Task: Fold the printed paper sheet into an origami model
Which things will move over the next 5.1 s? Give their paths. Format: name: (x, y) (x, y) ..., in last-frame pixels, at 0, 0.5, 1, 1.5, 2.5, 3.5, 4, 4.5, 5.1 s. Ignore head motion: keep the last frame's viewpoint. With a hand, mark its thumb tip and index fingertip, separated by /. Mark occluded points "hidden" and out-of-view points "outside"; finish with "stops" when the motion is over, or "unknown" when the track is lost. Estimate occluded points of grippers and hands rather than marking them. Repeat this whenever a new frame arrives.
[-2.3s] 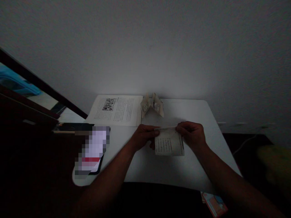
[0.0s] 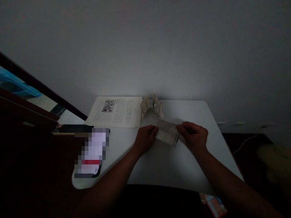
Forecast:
folded printed paper sheet: (167, 133) (169, 131) (170, 129) (167, 125) (163, 127) (166, 124) (164, 125) (161, 128) (160, 128)
left hand: (159, 129)/(160, 134) (163, 131)/(163, 130) (161, 128)/(163, 131) (159, 126)/(159, 126) (163, 130)/(163, 132) (160, 129)/(159, 135) (157, 125)/(155, 134) (157, 125)/(157, 123) (151, 122)/(152, 117)
right hand: (177, 127)/(179, 129) (180, 124)/(181, 127) (181, 122)/(181, 124) (180, 120)/(179, 121) (168, 133)/(169, 131) (172, 130)/(172, 127) (169, 133)/(167, 129) (166, 135)/(164, 131) (165, 136)/(163, 133)

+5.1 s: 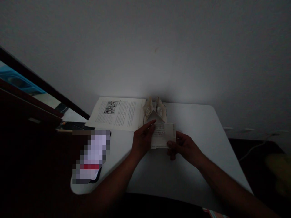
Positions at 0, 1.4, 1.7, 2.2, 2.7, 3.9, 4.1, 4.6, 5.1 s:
folded printed paper sheet: (163, 134) (169, 143) (168, 141) (167, 138) (166, 139) (166, 143) stops
left hand: (154, 127)/(155, 122) (164, 152)/(166, 144) (163, 155)/(167, 144) (161, 145)/(164, 145) (158, 144)/(162, 144) (158, 139)/(154, 141) (156, 139)/(153, 141) stops
right hand: (169, 144)/(167, 140) (183, 150)/(177, 139) (178, 148)/(172, 137) (177, 149)/(173, 138) (173, 150)/(170, 140) (177, 140)/(175, 142) (176, 139)/(175, 141) (175, 138)/(176, 141) (176, 139)/(178, 142)

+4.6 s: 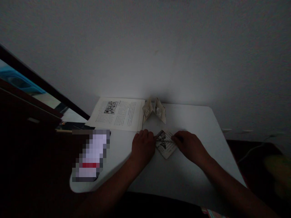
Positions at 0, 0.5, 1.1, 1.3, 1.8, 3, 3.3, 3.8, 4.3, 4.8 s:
folded printed paper sheet: (165, 144) (165, 145) (165, 141) (164, 138) (164, 143) (165, 143) (165, 142) (165, 142) (166, 144) (166, 148)
left hand: (155, 137)/(152, 139) (155, 137)/(151, 139) (158, 144)/(156, 141) (156, 144)/(156, 143) (155, 138)/(151, 140) (160, 134)/(153, 136) (159, 133)/(154, 136) (161, 132)/(153, 135) (161, 133)/(157, 130) (163, 135)/(162, 133)
right hand: (174, 138)/(174, 141) (175, 138)/(176, 141) (175, 142)/(173, 142) (176, 144)/(172, 143) (174, 137)/(175, 141) (172, 133)/(173, 136) (168, 131)/(174, 135) (170, 130)/(174, 135) (168, 131)/(173, 136) (168, 133)/(173, 139)

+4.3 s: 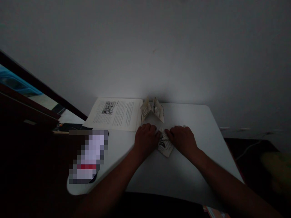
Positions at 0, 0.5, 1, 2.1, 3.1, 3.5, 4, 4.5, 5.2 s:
folded printed paper sheet: (165, 144) (165, 147) (166, 143) (164, 143) (167, 146) (169, 153) (167, 159) (168, 154) (168, 152)
left hand: (160, 133)/(155, 130) (161, 135)/(160, 133) (160, 135)/(157, 130) (158, 134)/(156, 130) (162, 137)/(162, 141) (165, 141)/(163, 145) (165, 143)/(161, 146) (164, 144)/(155, 150) (164, 141)/(157, 148)
right hand: (167, 130)/(172, 136) (167, 133)/(172, 138) (170, 136)/(169, 133) (173, 135)/(174, 134) (172, 136)/(170, 137) (173, 139)/(173, 143) (171, 143)/(180, 151) (170, 141)/(170, 145) (168, 141)/(167, 145)

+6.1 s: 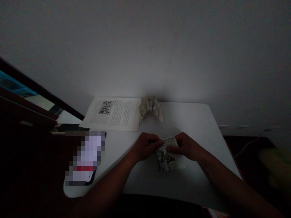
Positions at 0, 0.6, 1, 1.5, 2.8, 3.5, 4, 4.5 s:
folded printed paper sheet: (169, 155) (166, 151) (164, 139) (167, 134) (163, 140) (162, 138) stops
left hand: (163, 142)/(159, 150) (162, 140)/(159, 147) (156, 132)/(154, 141) (156, 133)/(154, 141) (164, 145)/(162, 148) (163, 144)/(161, 148) stops
right hand: (167, 152)/(166, 152) (164, 152)/(163, 147) (171, 139)/(165, 129) (167, 138)/(166, 135) (165, 143)/(166, 139) (165, 141)/(164, 135) (166, 140)/(165, 134) (167, 141)/(165, 132)

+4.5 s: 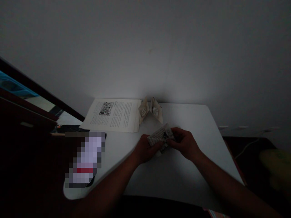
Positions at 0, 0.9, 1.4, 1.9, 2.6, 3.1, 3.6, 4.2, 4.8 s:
folded printed paper sheet: (161, 138) (160, 137) (156, 134) (157, 127) (165, 137) (163, 130) (163, 130) (164, 134) (162, 147)
left hand: (163, 143)/(162, 147) (161, 142)/(162, 142) (158, 138)/(160, 133) (150, 130)/(150, 129) (157, 140)/(157, 135) (157, 137)/(158, 141) (156, 133)/(154, 138) (157, 136)/(152, 144) (160, 137)/(158, 140)
right hand: (167, 142)/(164, 133) (172, 141)/(166, 130) (168, 137)/(170, 142) (172, 134)/(171, 135) (170, 141)/(171, 134) (170, 139)/(171, 136) (171, 135)/(171, 136) (171, 134)/(172, 138) (168, 144)/(173, 146)

